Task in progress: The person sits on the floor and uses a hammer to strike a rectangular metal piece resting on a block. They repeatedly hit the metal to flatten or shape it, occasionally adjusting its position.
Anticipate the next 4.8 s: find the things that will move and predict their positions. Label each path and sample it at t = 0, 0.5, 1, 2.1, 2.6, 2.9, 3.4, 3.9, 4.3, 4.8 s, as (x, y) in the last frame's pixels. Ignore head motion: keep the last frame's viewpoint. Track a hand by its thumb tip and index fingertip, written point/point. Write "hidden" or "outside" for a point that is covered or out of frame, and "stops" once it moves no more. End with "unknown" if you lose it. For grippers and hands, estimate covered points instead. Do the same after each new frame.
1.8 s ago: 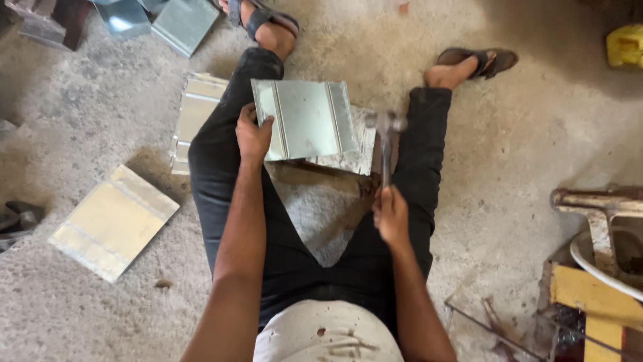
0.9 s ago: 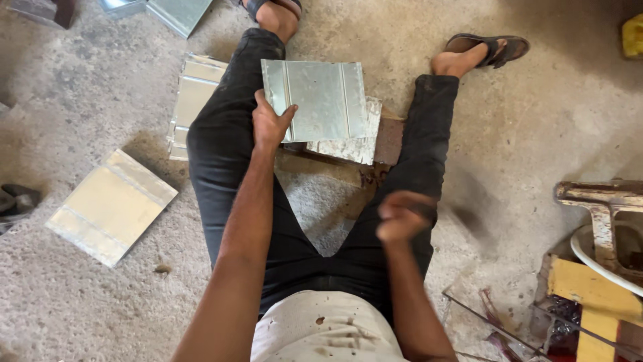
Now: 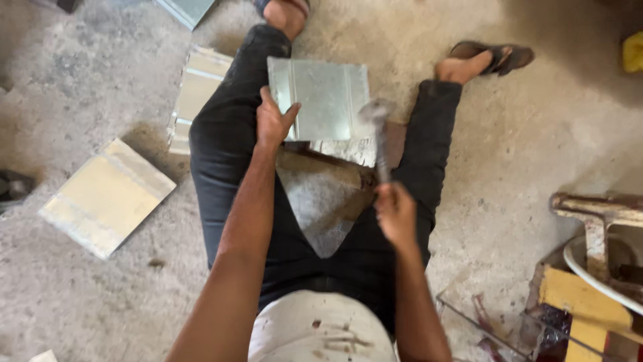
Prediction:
ball-peen hammer: (381, 149) (421, 179) (599, 291) (397, 144) (395, 174) (556, 183) (380, 162) (499, 235) (553, 176) (384, 151)
grooved galvanized metal sheet: (320, 100) (320, 111) (318, 113) (318, 119) (320, 125) stops
left hand: (298, 106)/(272, 90) (298, 113)/(273, 103) (298, 114)/(273, 105) (295, 115)/(272, 97) (298, 117)/(274, 104) (300, 117)/(275, 108) (296, 117)/(271, 101) (298, 119)/(271, 102) (297, 120)/(273, 104) (296, 119)/(271, 99)
right hand: (384, 188)/(380, 194) (405, 211)/(395, 207) (538, 278)/(508, 237) (400, 191)/(391, 205) (391, 208)/(388, 208) (494, 228)/(468, 217) (383, 195)/(377, 203) (438, 231)/(426, 209) (498, 220)/(472, 212) (384, 190)/(376, 196)

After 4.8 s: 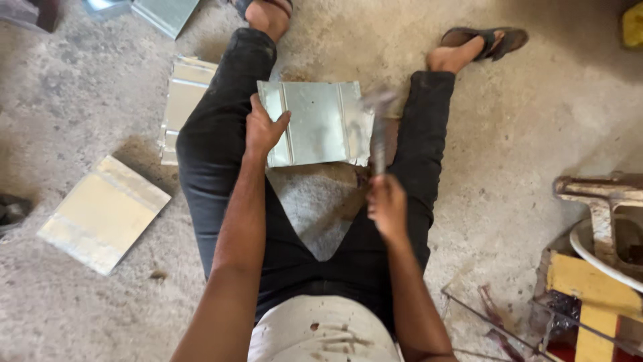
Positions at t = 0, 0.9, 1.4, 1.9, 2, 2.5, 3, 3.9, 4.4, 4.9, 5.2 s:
ball-peen hammer: (379, 141) (552, 187) (383, 129) (386, 152) (365, 146) (471, 207) (573, 224) (408, 144) (562, 230) (468, 99) (498, 172)
grooved galvanized metal sheet: (312, 123) (317, 129) (315, 131) (317, 138) (313, 138) (316, 140) (319, 142) stops
left hand: (288, 113)/(261, 94) (291, 121)/(264, 102) (290, 124)/(264, 107) (291, 127)/(261, 108) (290, 128)/(262, 109) (290, 131)/(261, 114) (293, 131)/(264, 113) (295, 131)/(267, 115) (294, 133)/(265, 113) (295, 134)/(267, 120) (295, 135)/(264, 119)
right hand: (380, 182)/(373, 188) (499, 212)/(471, 195) (390, 175)/(380, 185) (379, 188)/(378, 188) (374, 178)/(371, 185) (423, 206)/(416, 189) (517, 225)/(486, 193) (377, 173)/(375, 172) (486, 210)/(466, 181) (447, 158)/(429, 164) (424, 178)/(420, 168)

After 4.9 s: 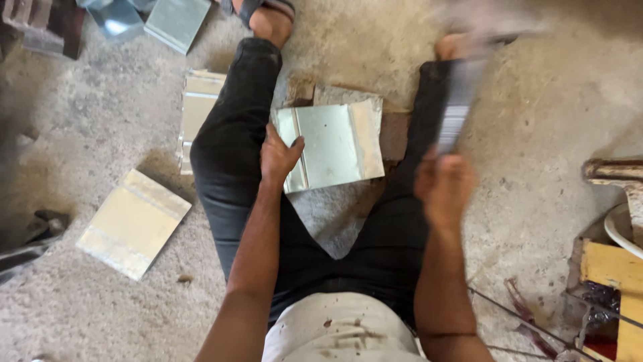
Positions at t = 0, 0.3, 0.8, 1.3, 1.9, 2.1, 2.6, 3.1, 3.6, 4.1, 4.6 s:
ball-peen hammer: (462, 96) (501, 168) (424, 128) (415, 144) (399, 164) (358, 163) (346, 150) (382, 142) (381, 148) (384, 137) (393, 137)
grooved galvanized metal sheet: (328, 145) (328, 148) (315, 123) (335, 81) (319, 80) (318, 76) (319, 79) (319, 88) stops
left hand: (301, 141)/(274, 130) (301, 142)/(272, 128) (292, 132)/(270, 129) (304, 123)/(290, 117) (302, 101)/(279, 85) (302, 100)/(281, 82) (304, 103)/(282, 84) (303, 106)/(283, 89) stops
right hand: (445, 157)/(429, 164) (424, 178)/(421, 168) (417, 169)/(407, 180) (408, 173)/(398, 182) (387, 173)/(382, 169) (353, 166)/(353, 177) (344, 158)/(345, 174) (376, 153)/(370, 171) (376, 146)/(371, 157) (384, 137)/(380, 155) (388, 144)/(381, 163)

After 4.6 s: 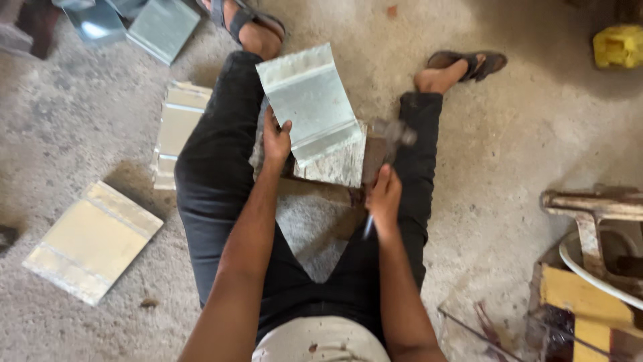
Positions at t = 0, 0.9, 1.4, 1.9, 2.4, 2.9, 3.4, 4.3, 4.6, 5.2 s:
ball-peen hammer: (387, 161) (358, 159) (361, 187) (361, 198) (373, 186) (353, 181) (349, 183) (353, 186) (351, 185) (402, 200)
grooved galvanized metal sheet: (309, 104) (311, 94) (305, 110) (300, 124) (300, 130) (301, 119) (299, 122) (295, 118) (298, 118) (300, 123)
left hand: (290, 125)/(271, 107) (293, 116)/(272, 96) (298, 150)/(267, 133) (259, 106)/(230, 82) (262, 125)/(250, 120) (268, 123)/(257, 112) (271, 126)/(253, 114) (266, 126)/(256, 113) stops
right hand: (383, 168)/(374, 185) (356, 171)/(350, 186) (349, 208)/(356, 195) (351, 227)/(360, 205) (362, 216)/(361, 218) (349, 208)/(348, 217) (343, 209)/(343, 216) (352, 212)/(349, 221) (354, 214)/(349, 224) (384, 231)/(376, 225)

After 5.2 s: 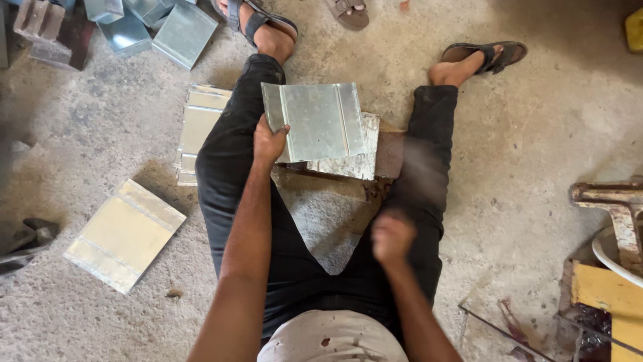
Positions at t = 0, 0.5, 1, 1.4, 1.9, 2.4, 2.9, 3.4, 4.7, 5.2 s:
ball-peen hammer: (414, 191) (582, 291) (456, 156) (391, 178) (597, 298) (450, 157) (368, 173) (386, 191) (368, 175) (574, 297)
grooved galvanized metal sheet: (314, 122) (313, 123) (315, 124) (318, 125) (317, 128) (318, 132) (319, 131) (320, 138) (321, 143) (325, 150)
left hand: (286, 126)/(276, 113) (286, 127)/(276, 112) (286, 127)/(276, 115) (287, 127)/(279, 120) (288, 129)/(279, 120) (289, 134)/(275, 123) (289, 131)/(272, 117) (294, 135)/(278, 121) (294, 137)/(275, 125) (295, 142)/(275, 130)
right hand: (396, 222)/(388, 217) (508, 265)/(487, 236) (444, 209)/(423, 214) (382, 215)/(383, 218) (537, 270)/(512, 244) (444, 217)/(424, 214) (372, 201)/(367, 211) (387, 226)/(378, 236) (377, 202)/(377, 207) (502, 274)/(487, 241)

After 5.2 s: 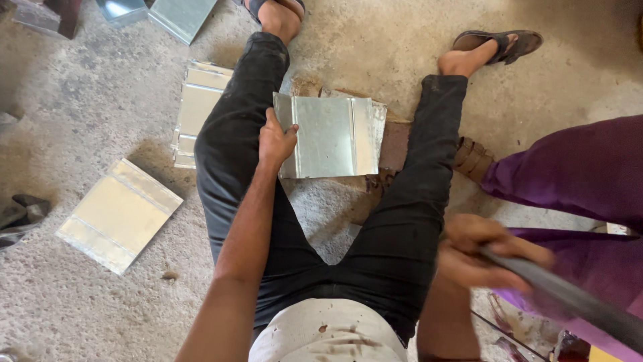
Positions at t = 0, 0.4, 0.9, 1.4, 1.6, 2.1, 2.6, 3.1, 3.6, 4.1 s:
ball-peen hammer: (573, 297) (406, 148) (524, 206) (410, 153) (498, 171) (398, 155) (375, 172) (395, 176) (369, 175) (372, 169)
grooved galvanized metal sheet: (327, 137) (326, 132) (323, 134) (321, 127) (322, 127) (320, 127) (320, 124) (317, 131) (315, 139) (317, 137)
right hand: (504, 272)/(490, 237) (404, 191)/(393, 202) (476, 242)/(450, 226) (405, 197)/(396, 206) (451, 215)/(433, 212) (402, 203)/(393, 210) (385, 207)/(377, 216) (388, 209)/(381, 217) (376, 206)/(367, 213) (376, 202)/(368, 208)

